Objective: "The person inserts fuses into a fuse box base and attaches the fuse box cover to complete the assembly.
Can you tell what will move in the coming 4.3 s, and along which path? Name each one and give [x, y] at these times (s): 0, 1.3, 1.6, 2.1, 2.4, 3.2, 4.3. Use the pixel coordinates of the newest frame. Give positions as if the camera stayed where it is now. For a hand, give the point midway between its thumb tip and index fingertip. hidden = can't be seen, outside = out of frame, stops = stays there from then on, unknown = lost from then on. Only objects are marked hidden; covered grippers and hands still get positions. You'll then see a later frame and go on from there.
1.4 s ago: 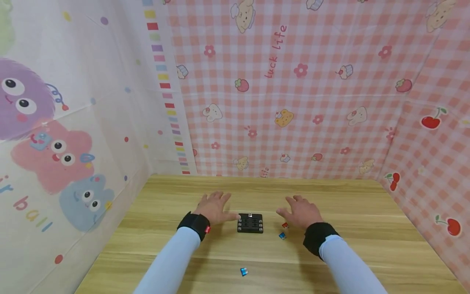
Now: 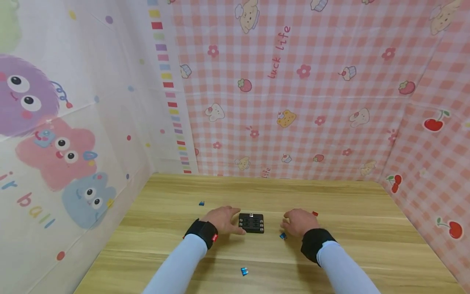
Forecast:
red blade fuse: hidden hidden hidden [286, 220] [284, 218] [269, 214] [260, 215]
right hand: [280, 219] [284, 223] [285, 223] [282, 218] [278, 217] [265, 215] [258, 213]

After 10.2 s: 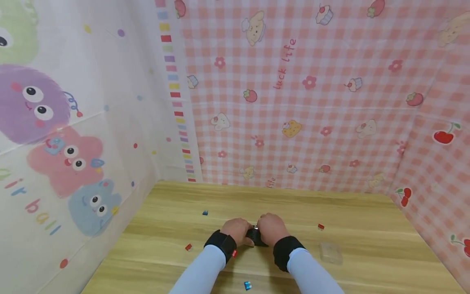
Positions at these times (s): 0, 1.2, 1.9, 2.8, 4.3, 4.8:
left hand: [252, 235] [251, 235] [252, 235] [251, 234] [251, 231] [246, 225]
right hand: [261, 228] [260, 227] [261, 227] [260, 227] [281, 218] [295, 212]

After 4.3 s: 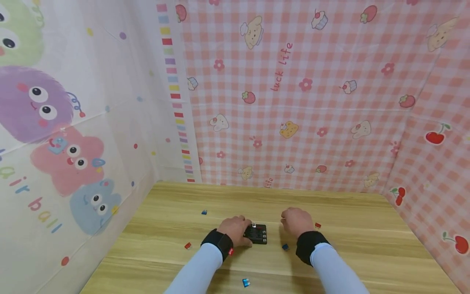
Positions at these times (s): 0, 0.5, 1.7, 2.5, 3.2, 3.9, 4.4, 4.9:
left hand: [250, 230] [245, 223] [236, 223] stops
right hand: [279, 217] [292, 211] [314, 221] [311, 223] [316, 226] [317, 227] [318, 227] [315, 223]

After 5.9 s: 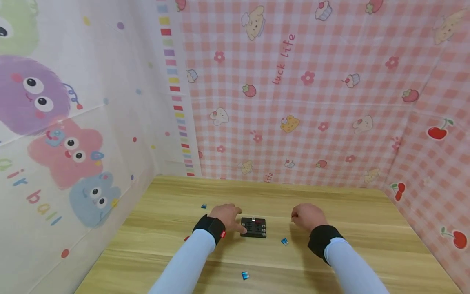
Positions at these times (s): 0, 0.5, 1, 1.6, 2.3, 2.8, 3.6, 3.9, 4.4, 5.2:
red blade fuse: [293, 220] [279, 222] [271, 222] [264, 220] [260, 220] [258, 220] [258, 221] [258, 222] [257, 223] hidden
left hand: [242, 218] [244, 219] [247, 221] [247, 225] stops
right hand: [289, 216] [276, 218] [267, 219] [261, 218] [258, 218] [258, 219] stops

